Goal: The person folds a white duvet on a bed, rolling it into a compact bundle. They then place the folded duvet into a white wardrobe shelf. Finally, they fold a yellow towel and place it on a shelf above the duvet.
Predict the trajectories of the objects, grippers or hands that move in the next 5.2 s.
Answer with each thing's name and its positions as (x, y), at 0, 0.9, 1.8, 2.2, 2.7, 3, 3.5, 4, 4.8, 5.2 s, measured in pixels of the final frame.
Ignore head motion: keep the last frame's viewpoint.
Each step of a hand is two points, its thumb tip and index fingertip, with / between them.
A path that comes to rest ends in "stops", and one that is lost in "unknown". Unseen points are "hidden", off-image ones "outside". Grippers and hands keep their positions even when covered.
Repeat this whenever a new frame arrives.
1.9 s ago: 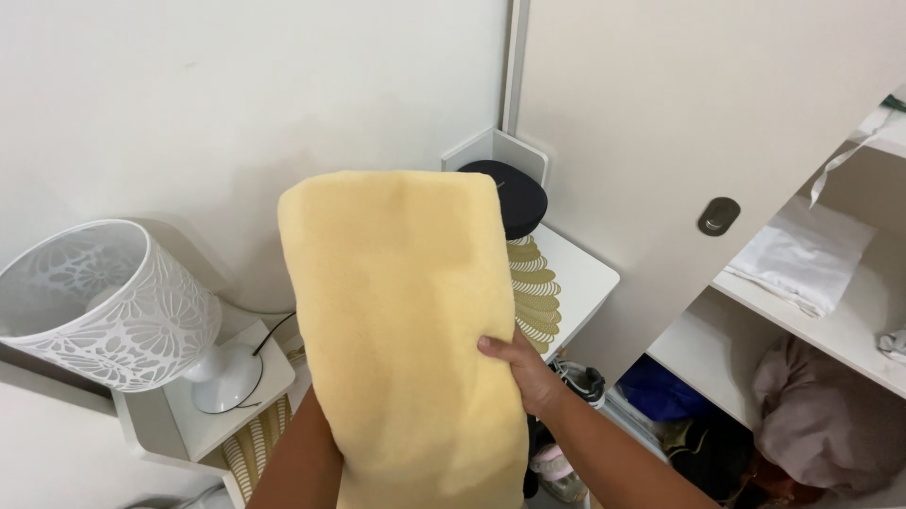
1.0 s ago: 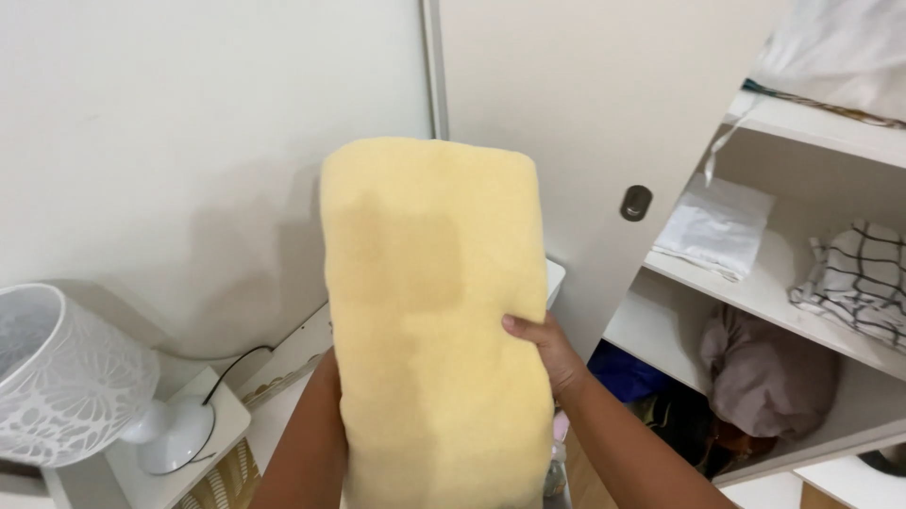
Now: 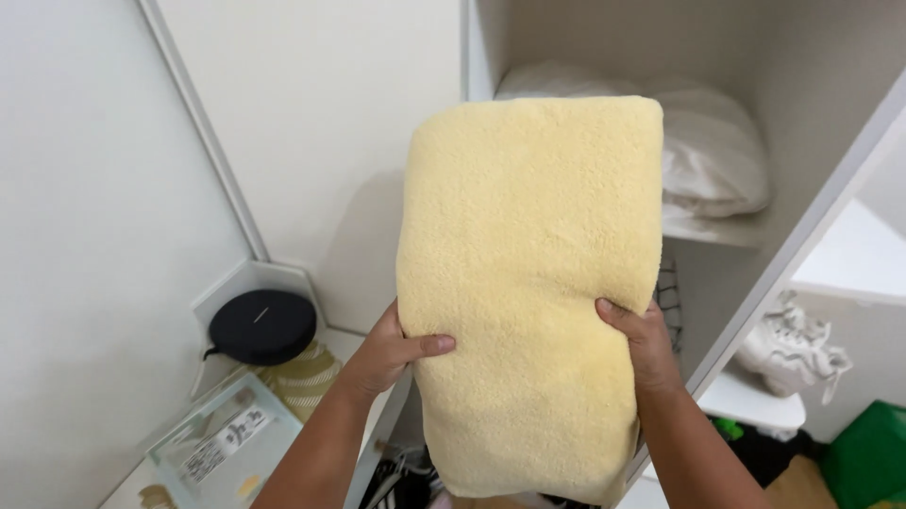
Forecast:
folded yellow towel: (529, 290) (690, 11) outside outside outside outside outside outside outside outside
left hand: (452, 341)/(442, 285) (555, 57)/(539, 45) outside outside outside outside outside outside outside outside
right hand: (592, 304)/(602, 276) (719, 38)/(725, 16) outside outside (655, 56)/outside (642, 54)/outside outside (657, 12)/outside outside outside

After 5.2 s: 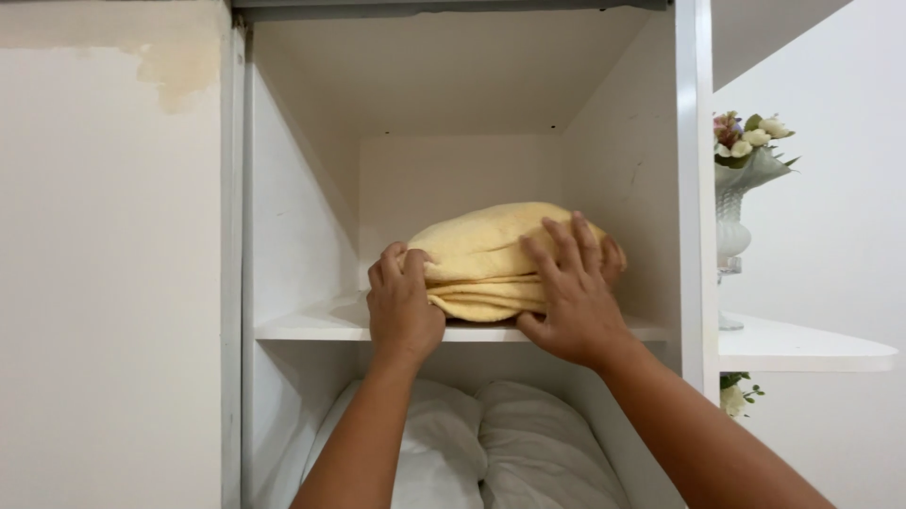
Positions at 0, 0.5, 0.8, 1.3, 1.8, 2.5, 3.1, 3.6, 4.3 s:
folded yellow towel: (503, 262) (481, 267) (482, 263) (492, 270) (458, 254) stops
white sliding wardrobe door: (110, 262) (110, 262) (110, 262) (110, 262) (110, 262) (110, 262) (110, 262) (110, 262) outside
left hand: (424, 306)/(431, 262) (402, 302)/(404, 262) (406, 305)/(405, 266) (456, 315)/(440, 258) (437, 320)/(404, 270) (414, 431)/(365, 344) outside/(185, 426) outside/(65, 470) outside/(86, 468)
right hand: (528, 318)/(523, 242) (548, 305)/(526, 253) (509, 314)/(526, 253) (507, 308)/(509, 264) (501, 326)/(524, 266) (462, 437)/(473, 342) outside/(264, 418) outside/(152, 458) (133, 465)/(183, 450)

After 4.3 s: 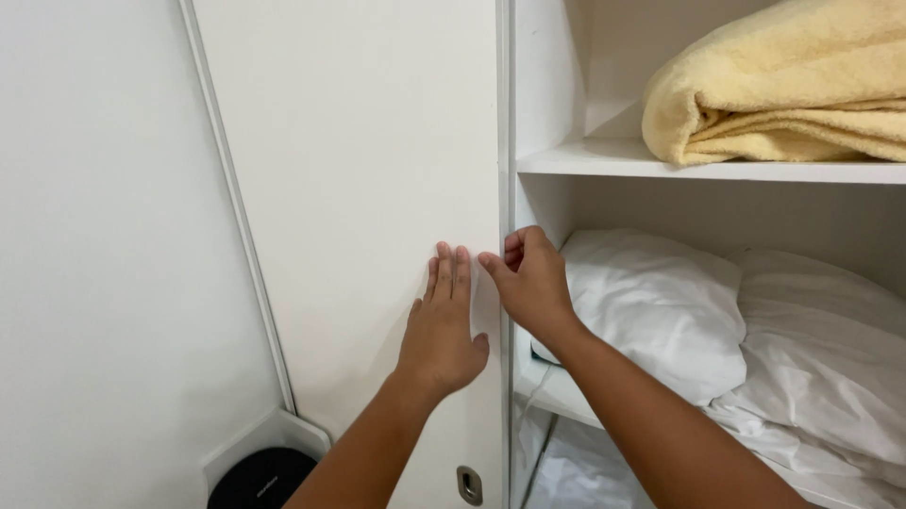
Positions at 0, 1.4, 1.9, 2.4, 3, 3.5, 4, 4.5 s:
white sliding wardrobe door: (371, 240) (453, 254) (544, 250) (580, 246) (504, 255) (494, 255) (493, 286) (493, 286)
left hand: (479, 341)/(459, 253) (590, 343)/(574, 273) (720, 379)/(712, 291) (785, 408)/(783, 310) (732, 391)/(706, 288) (714, 395)/(695, 294) (712, 388)/(697, 303) (802, 441)/(776, 355)
right hand: (482, 256)/(506, 252) (607, 280)/(630, 278) (749, 298)/(760, 293) (804, 307)/(811, 302) (704, 336)/(698, 324) (688, 346)/(691, 328) (715, 387)/(755, 320) (801, 436)/(839, 358)

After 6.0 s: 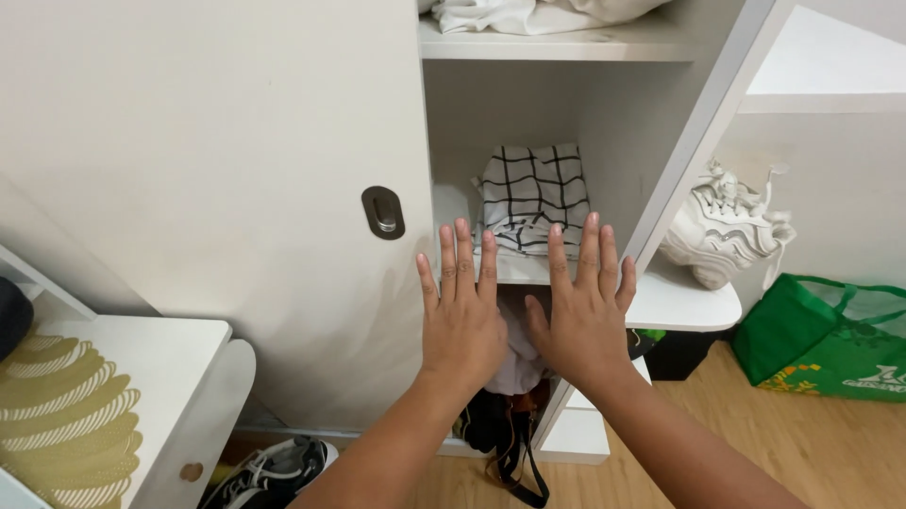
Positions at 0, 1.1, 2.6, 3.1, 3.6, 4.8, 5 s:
black and brown bag straps: (521, 464) (521, 464) (521, 464) (521, 464) (532, 501) (511, 498) (518, 494)
left hand: (487, 307)/(483, 235) (522, 357)/(504, 304) (506, 453)/(502, 409) (510, 460)/(502, 415) (505, 464)/(497, 419) (518, 507)/(492, 449) (520, 464)/(504, 444)
right hand: (531, 302)/(557, 228) (539, 358)/(551, 299) (532, 462)/(539, 427) (526, 467)/(535, 430) (521, 467)/(543, 446) (509, 452)/(503, 450) (513, 430)/(514, 430)

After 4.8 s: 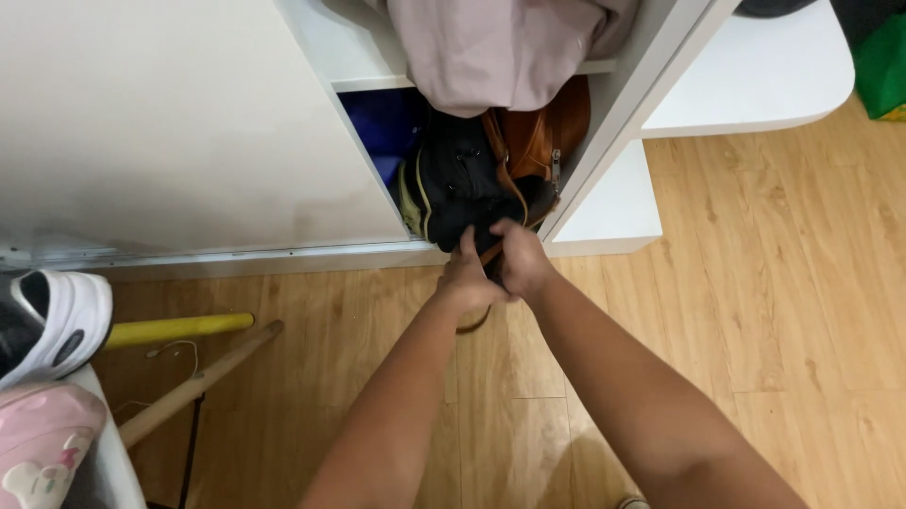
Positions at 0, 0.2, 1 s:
black and brown bag straps: (490, 269) (499, 249) (483, 216)
left hand: (510, 300)/(467, 226) (511, 238)/(483, 214) (450, 192)/(426, 191)
right hand: (493, 227)/(484, 228) (497, 188)/(499, 188) (490, 207)/(478, 216)

